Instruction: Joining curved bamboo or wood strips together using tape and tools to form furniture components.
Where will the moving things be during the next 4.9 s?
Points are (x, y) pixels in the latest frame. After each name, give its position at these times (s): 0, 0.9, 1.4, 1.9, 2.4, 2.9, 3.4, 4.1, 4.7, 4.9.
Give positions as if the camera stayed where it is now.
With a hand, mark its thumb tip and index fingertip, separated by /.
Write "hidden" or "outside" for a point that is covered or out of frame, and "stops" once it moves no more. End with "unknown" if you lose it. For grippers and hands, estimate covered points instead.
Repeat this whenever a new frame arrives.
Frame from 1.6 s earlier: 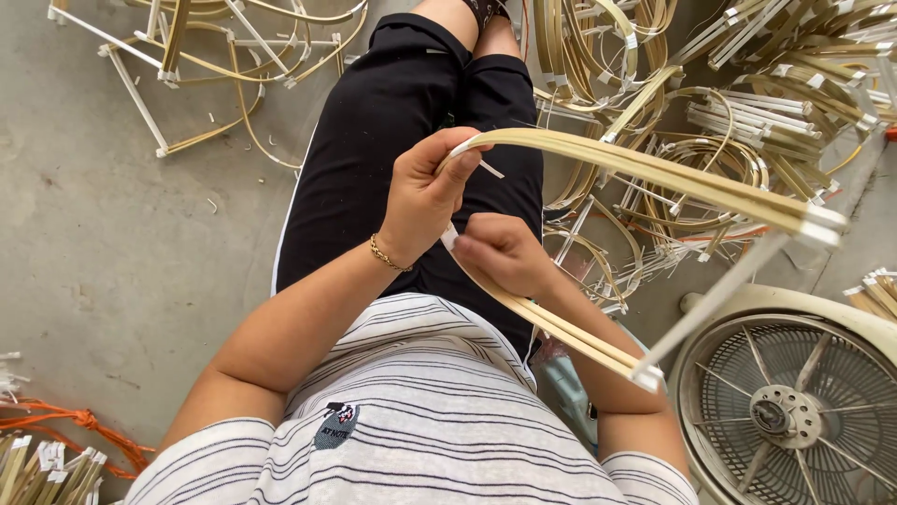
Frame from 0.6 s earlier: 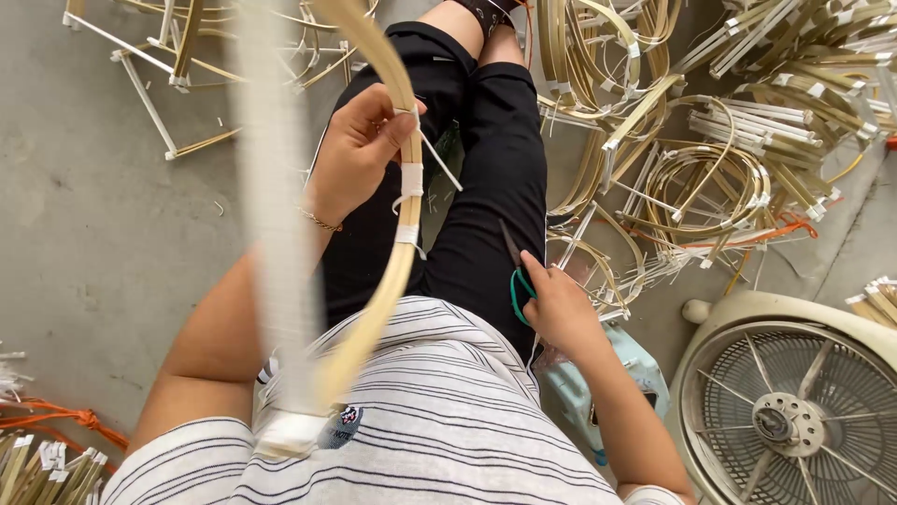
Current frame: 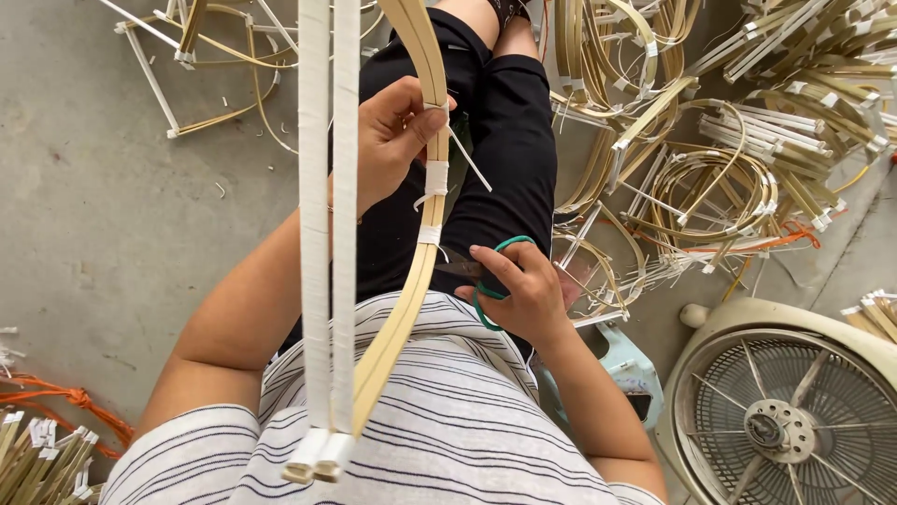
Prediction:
U-shaped bamboo frame with white crossbar: (428, 224) (443, 229) (455, 175) (436, 170) (483, 194) (464, 197) (495, 194) (528, 207) (512, 210) (476, 188)
green-handled scissors: (486, 276) (495, 230) (512, 225) (511, 226) (517, 244) stops
small red and black tool: hidden hidden hidden hidden hidden (628, 270) (570, 267) (536, 200) (525, 168) (535, 231)
left hand: (442, 112)/(451, 111) (467, 140)/(462, 129) (449, 136)/(460, 131) (451, 140)/(460, 142) (425, 158)/(423, 129) (427, 118)/(434, 129) (479, 183)/(495, 171) (497, 214)/(514, 204) (470, 218)/(487, 209) (429, 144)/(433, 126)
right hand: (456, 289)/(475, 247) (480, 242)/(487, 205) (491, 234)/(505, 196) (480, 227)/(506, 206) (521, 237)/(533, 196) (488, 277)/(497, 250) (565, 272)/(573, 273) (544, 207)/(562, 162) (510, 178)/(535, 152) (516, 227)/(494, 195)

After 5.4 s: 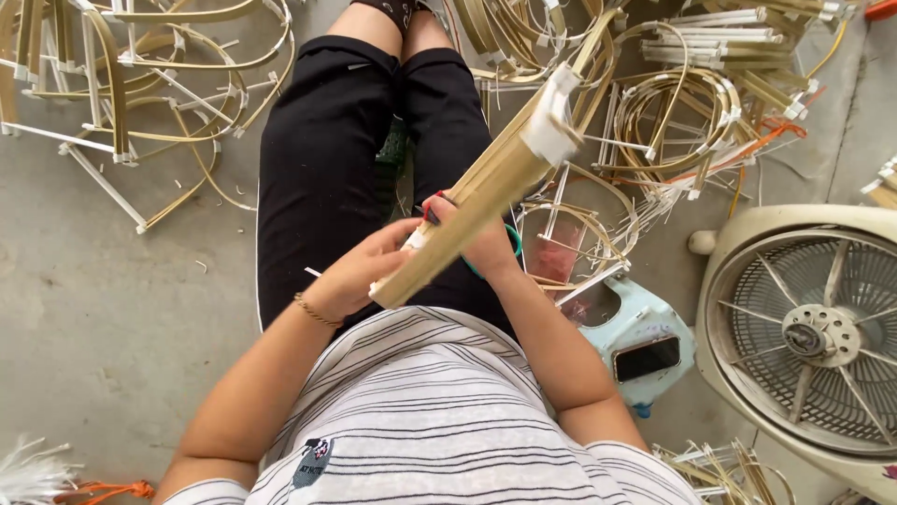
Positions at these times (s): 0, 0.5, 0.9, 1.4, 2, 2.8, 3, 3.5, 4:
U-shaped bamboo frame with white crossbar: (469, 203) (466, 221) (410, 201) (397, 217) hidden hidden hidden hidden hidden
U-shaped bamboo frame with white crossbar: hidden hidden hidden hidden hidden (392, 193) (380, 201) (394, 240) (395, 251)
small red and black tool: (436, 206) (445, 183) (527, 220) hidden hidden hidden hidden hidden hidden
left hand: (409, 243)/(426, 216) (407, 269)/(422, 235) (363, 206)/(361, 171) (322, 215)/(297, 185) (348, 193)/(288, 131) (287, 128)/(342, 120) (258, 130)/(302, 153) (314, 177)/(303, 157) (313, 168)/(319, 144)
right hand: (434, 204)/(430, 208) (444, 175)/(469, 148) (507, 219)/(512, 211) (485, 215)/(485, 184) (542, 130)/(554, 109) (438, 247)/(430, 233) (420, 269)/(420, 230) (468, 214)/(450, 205) (439, 268)/(439, 243)

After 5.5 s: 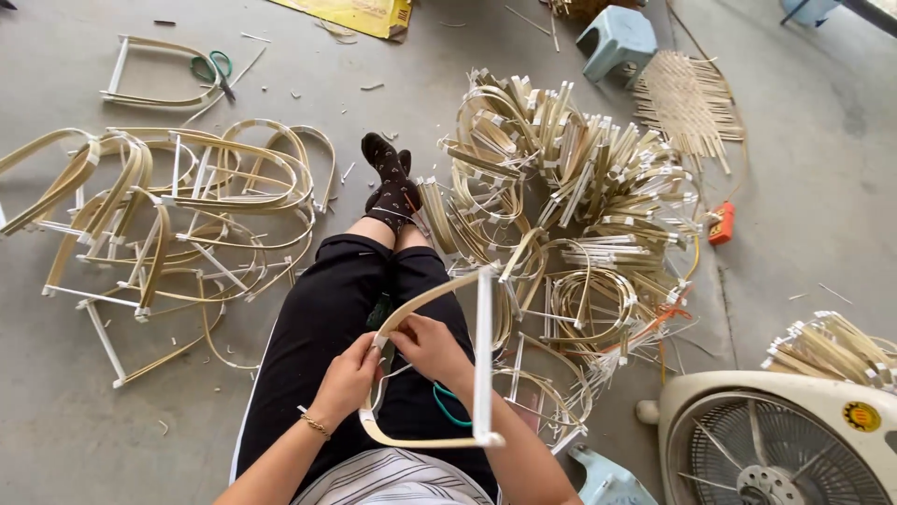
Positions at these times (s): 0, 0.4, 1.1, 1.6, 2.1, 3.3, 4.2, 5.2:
U-shaped bamboo frame with white crossbar: (406, 351) (423, 349) (425, 332) (400, 352) (421, 353) (440, 325) (415, 277) (460, 334)
green-handled scissors: (447, 400) (447, 400) (447, 400) (447, 400) (447, 400) (447, 400) (458, 353) (438, 352)
left hand: (378, 348)/(387, 338) (386, 336)/(393, 321) (395, 314)/(402, 307) (398, 315)/(410, 321) (403, 345)/(409, 324) (402, 316)/(405, 305) (388, 299)/(395, 288) (405, 348)/(418, 338)
right hand: (392, 333)/(392, 328) (396, 333)/(396, 332) (417, 301)/(416, 323) (396, 324)/(403, 324) (413, 316)/(405, 324) (410, 333)/(410, 345) (465, 369)/(464, 349) (434, 375)/(443, 335)

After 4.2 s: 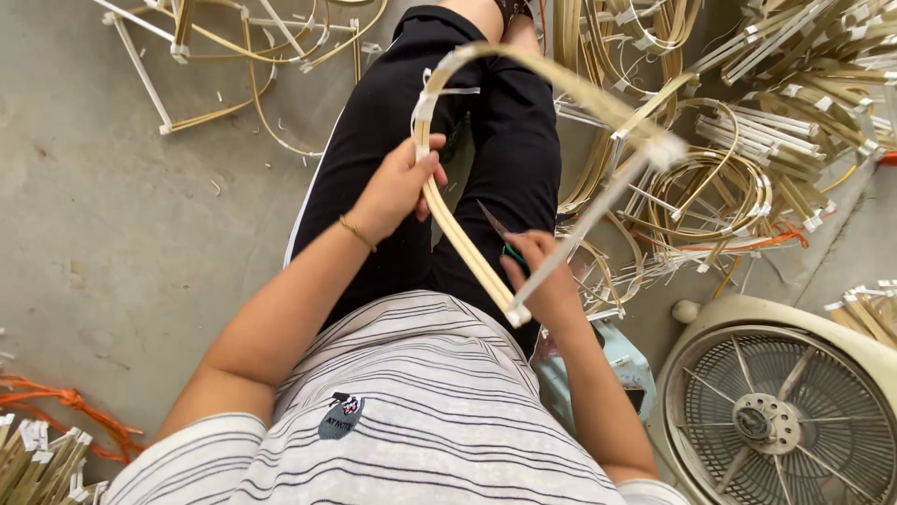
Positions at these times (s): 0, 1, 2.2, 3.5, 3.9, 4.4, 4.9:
U-shaped bamboo frame with white crossbar: (469, 140) (512, 224) (511, 213) (493, 204) (491, 203) (477, 174) (476, 209)
green-handled scissors: (510, 248) (489, 245) (504, 223) (511, 231) (520, 235) (502, 285) (532, 293)
left hand: (432, 163)/(442, 149) (445, 226)/(461, 217) (447, 223)/(457, 181) (437, 213)/(450, 185) (438, 212)/(451, 186) (438, 175)/(431, 167) (438, 219)/(426, 195)
right hand: (505, 260)/(509, 238) (471, 261)/(490, 219) (483, 229)/(513, 201) (483, 241)/(504, 209) (492, 249)/(510, 221) (509, 301)/(491, 255) (552, 198)/(549, 175)

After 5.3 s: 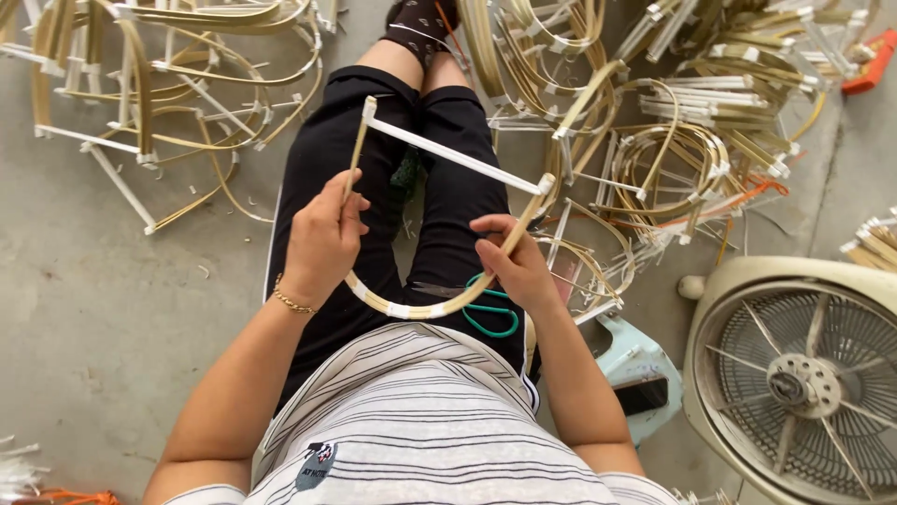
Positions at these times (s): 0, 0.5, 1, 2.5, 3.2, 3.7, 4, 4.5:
U-shaped bamboo frame with white crossbar: (428, 267) (153, 125) hidden hidden hidden hidden hidden hidden
U-shaped bamboo frame with white crossbar: hidden hidden hidden (486, 218) (494, 226) (515, 235) (428, 224) (436, 191)
left hand: (355, 195)/(356, 169) (182, 146)/(158, 134) (365, 188)/(332, 140) (429, 189)/(443, 185) (432, 291)/(420, 253) (451, 281)/(441, 231) (350, 160)/(349, 139) (363, 170)/(364, 162)
right hand: (481, 245)/(475, 227) (552, 195)/(557, 176) (499, 195)/(502, 185) (556, 289)/(553, 240) (533, 217)/(528, 195) (543, 216)/(546, 186) (500, 269)/(499, 240) (477, 221)/(470, 218)

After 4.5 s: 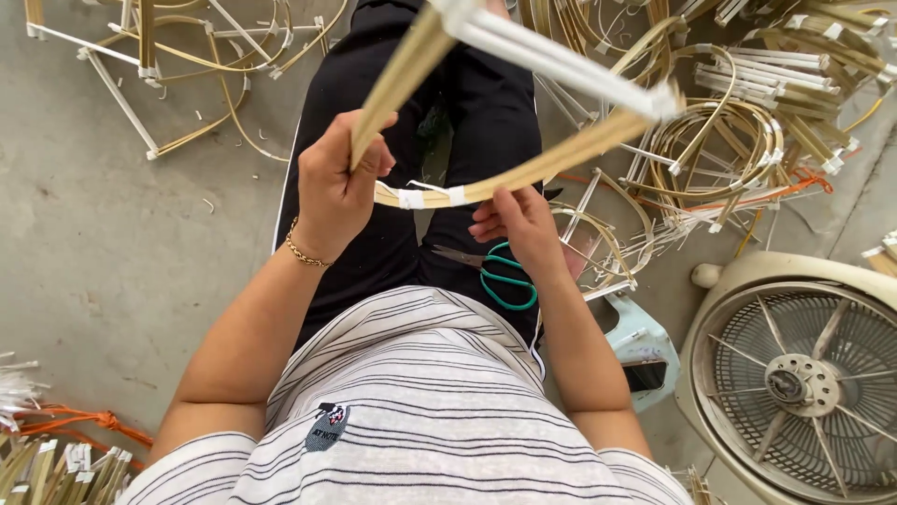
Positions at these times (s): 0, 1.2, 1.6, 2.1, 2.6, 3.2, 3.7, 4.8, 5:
U-shaped bamboo frame with white crossbar: (455, 161) (460, 162) (442, 156) (462, 246) (449, 169) (437, 206) (480, 224) (471, 210) (472, 211)
left hand: (381, 133)/(383, 124) (400, 161)/(405, 128) (398, 141)/(409, 138) (446, 238)/(449, 256) (421, 205)/(438, 193) (431, 208)/(444, 204) (430, 202)/(436, 189) (416, 177)/(435, 169) (415, 178)/(438, 181)
right hand: (494, 197)/(486, 193) (412, 199)/(421, 202) (400, 308)/(390, 302) (434, 167)/(437, 141) (461, 150)/(465, 153) (442, 191)/(444, 184) (430, 163)/(433, 183) (431, 180)/(427, 162) (439, 175)/(424, 168)

